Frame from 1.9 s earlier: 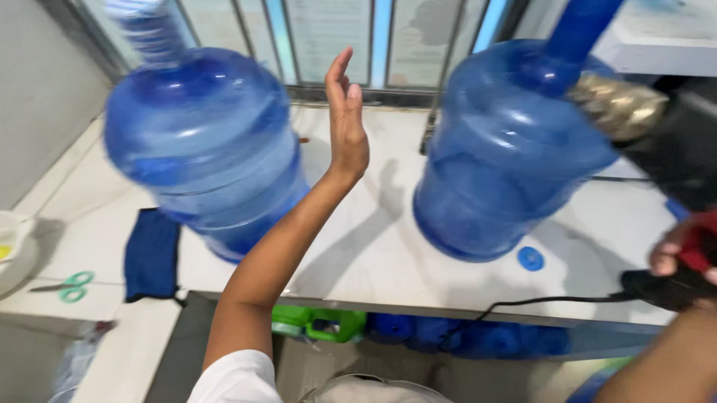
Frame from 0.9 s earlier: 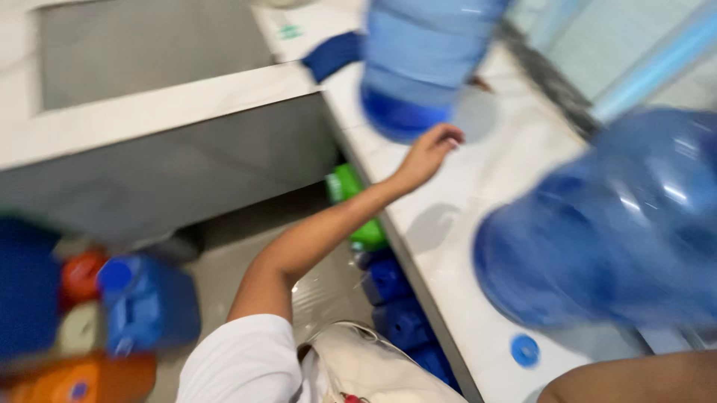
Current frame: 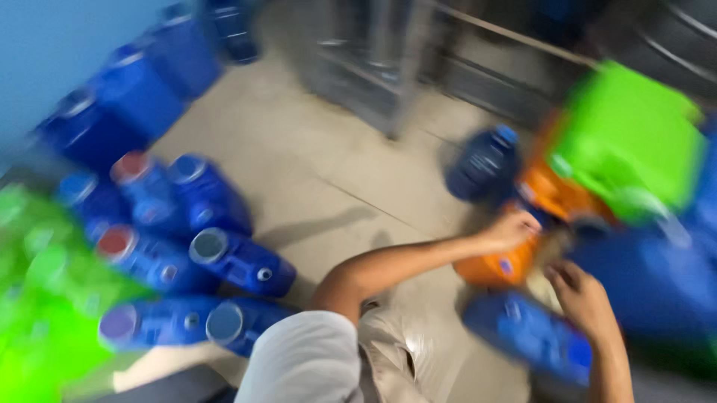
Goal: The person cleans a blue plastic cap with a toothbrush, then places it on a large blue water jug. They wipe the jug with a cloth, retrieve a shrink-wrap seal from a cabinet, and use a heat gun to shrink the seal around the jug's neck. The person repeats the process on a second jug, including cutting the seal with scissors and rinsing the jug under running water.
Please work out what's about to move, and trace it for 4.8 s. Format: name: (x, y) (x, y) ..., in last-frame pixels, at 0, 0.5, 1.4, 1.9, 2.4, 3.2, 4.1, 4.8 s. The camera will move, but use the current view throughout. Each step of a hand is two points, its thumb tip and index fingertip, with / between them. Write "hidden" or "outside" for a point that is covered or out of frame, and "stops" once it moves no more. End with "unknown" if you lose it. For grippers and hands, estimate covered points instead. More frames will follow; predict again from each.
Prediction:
large blue water jug: (482, 166) (482, 166) (478, 162) outside outside outside outside outside
blue plastic cap: (505, 135) (505, 135) (496, 150) outside outside outside outside outside
left hand: (545, 226)/(548, 224) (499, 143)/(502, 134) (498, 159)/(502, 143) outside unknown
right hand: (551, 273)/(551, 266) (530, 158)/(531, 151) (588, 231)/(586, 221) outside outside outside outside outside

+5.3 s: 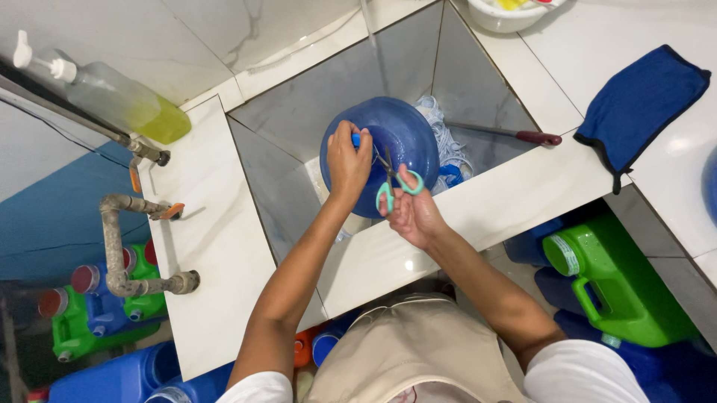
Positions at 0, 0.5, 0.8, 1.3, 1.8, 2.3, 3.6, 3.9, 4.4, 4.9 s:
large blue water jug: (381, 154) (382, 159) (390, 158) (390, 119) (380, 120) (382, 125) (357, 140) (360, 143) (350, 143) (339, 149)
scissors with mint green handles: (394, 179) (405, 145) (401, 108) (580, 36) (584, 46) (589, 56) stops
yellow sponge: (510, 3) (510, 3) (510, 3) (510, 3) outside (375, 51) (377, 94) (355, 93) (381, 92) (346, 107)
blue plastic cap: (356, 140) (361, 143) (384, 128) (379, 29) hidden hidden (311, 115) (317, 112) (304, 106) (278, 140)
left hand: (367, 131)/(358, 136) (372, 134)/(364, 135) (395, 122)/(384, 119) (389, 25)/(378, 26) (359, 41)/(340, 48) (361, 61)/(344, 66) (317, 109)/(312, 108) (323, 108)/(306, 101) (315, 105)/(293, 106) (284, 132)/(281, 133)
right hand: (405, 164)/(387, 199) (391, 148)/(397, 149) (397, 120)/(400, 108) (562, 59)/(582, 56) (493, 16)/outside (389, 63)/(378, 42) (373, 98)/(370, 113) (365, 89)/(360, 94) (383, 98)/(376, 98) (360, 126)/(358, 115)

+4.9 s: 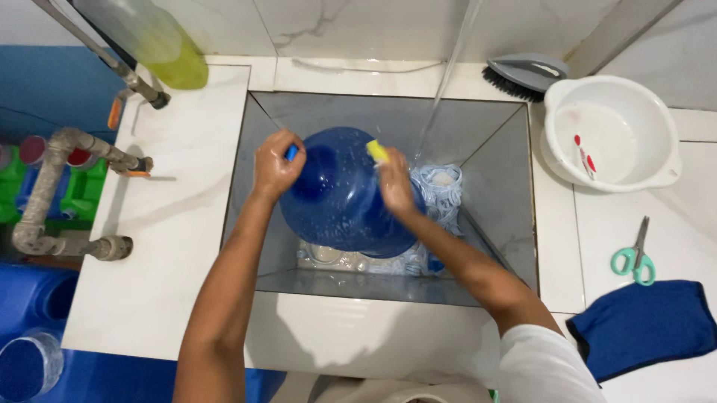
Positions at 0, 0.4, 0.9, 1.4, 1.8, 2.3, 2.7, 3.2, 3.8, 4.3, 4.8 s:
large blue water jug: (347, 193) (354, 193) (362, 186) (380, 186) (394, 182) (399, 183) (394, 186) (418, 191) (438, 228) (439, 223) (444, 226)
scissors with mint green handles: (635, 256) (635, 256) (635, 256) (635, 256) (635, 256) (635, 256) (635, 256) (635, 256) (562, 253) (531, 225) (538, 226)
yellow sponge: (378, 152) (387, 136) (398, 144) (475, 140) (595, 128) stops
blue plastic cap: (291, 152) (310, 157) (328, 117) (374, 105) (398, 104) (392, 107) (385, 111) (452, 136) (494, 238) (503, 244) (514, 245)
left hand: (301, 148)/(299, 147) (316, 155)/(313, 154) (335, 113)/(325, 113) (376, 100)/(367, 99) (401, 89)/(393, 83) (399, 87)/(398, 93) (391, 92)/(396, 93) (454, 114)/(457, 118) (516, 214)/(501, 225) (526, 205)/(509, 211) (529, 207)/(514, 215)
right hand: (383, 174)/(386, 160) (393, 145)/(388, 137) (393, 157)/(402, 140) (491, 149)/(488, 138) (448, 80)/(441, 91) (385, 71)/(404, 88) (392, 66)/(402, 94) (506, 110)/(507, 111) (552, 247)/(555, 244) (530, 217)/(516, 232) (533, 213)/(529, 244)

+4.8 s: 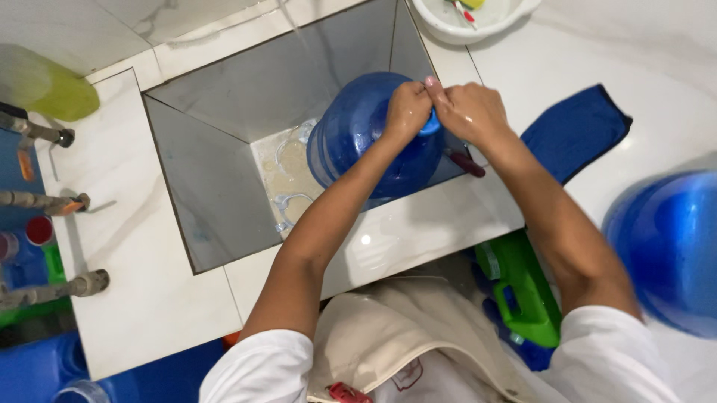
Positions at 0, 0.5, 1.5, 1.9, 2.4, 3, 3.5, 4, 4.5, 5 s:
large blue water jug: (374, 137) (366, 134) (331, 111) (330, 107) (329, 108) (327, 110) stops
scissors with mint green handles: (439, 94) (527, 84) (518, 102) stops
yellow sponge: (470, 3) (470, 3) (473, 16) outside (293, 12) outside (283, 27) outside stops
blue plastic cap: (428, 121) hidden hidden hidden hidden hidden (526, 76) stops
left hand: (434, 84)/(429, 99) (394, 103)/(411, 89) (302, 30)/(311, 21) (267, 6)/(305, 4) (260, 9)/(301, 7) (259, 10)/(289, 12) (267, 16)/(289, 22) (287, 8)/(306, 11) (280, 32)/(288, 35) (312, 115)/(304, 96)
right hand: (430, 84)/(446, 117) (515, 89)/(530, 93) (459, 8)/outside (336, 3)/outside outside (266, 10)/(285, 12) outside/(288, 4) outside outside/(295, 8) (288, 32)/outside

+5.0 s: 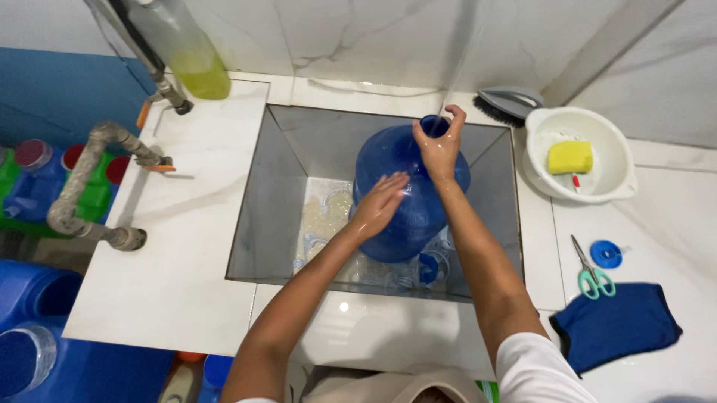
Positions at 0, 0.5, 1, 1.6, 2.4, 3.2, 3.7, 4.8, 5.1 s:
large blue water jug: (408, 188) (402, 147) (370, 136) (390, 163) (406, 150) (397, 142) (398, 165) (327, 230) (333, 217)
left hand: (396, 189)/(396, 170) (304, 182)/(332, 187) (255, 193)/(274, 193) (247, 155)/(274, 151) (268, 131)/(290, 133) (245, 125)/(277, 133) (265, 139)/(291, 151) (252, 221)/(254, 231) (273, 208)/(271, 221)
right hand: (413, 118)/(447, 101) outside outside (574, 103)/(564, 107) (580, 169)/(547, 154) (572, 148)/(557, 143) (577, 152)/(566, 153) (385, 202)/(365, 211) (392, 205)/(373, 216)

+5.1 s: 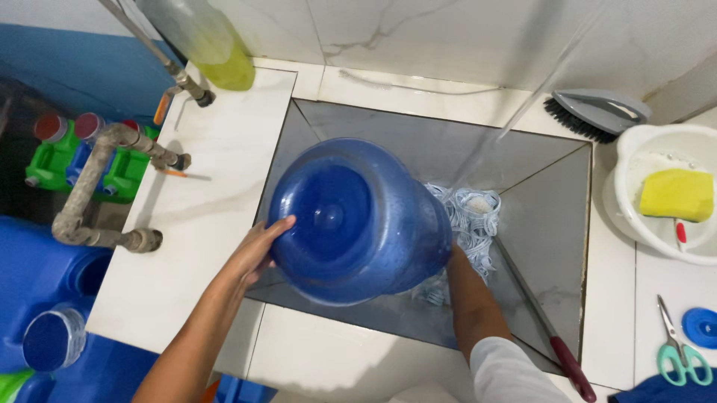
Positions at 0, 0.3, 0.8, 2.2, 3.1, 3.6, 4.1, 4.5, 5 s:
large blue water jug: (361, 222) (388, 216) (447, 230) (425, 197) (436, 232) (449, 218) (413, 203) (437, 210) (425, 222)
left hand: (290, 218)/(291, 226) (338, 212)/(334, 213) (230, 148)/(241, 146) (470, 170)/(443, 136) (409, 203)/(391, 179) (430, 180)/(400, 155) (380, 164)/(362, 148) (420, 167)/(389, 144) (407, 172)/(386, 153)
right hand: (430, 208)/(408, 218) (452, 211)/(432, 226) (505, 191)/(516, 176) (476, 122)/(466, 137) (482, 225)/(519, 218) (510, 208)/(550, 207) (453, 185)/(495, 177) (492, 197)/(531, 193) (479, 217)/(518, 216)

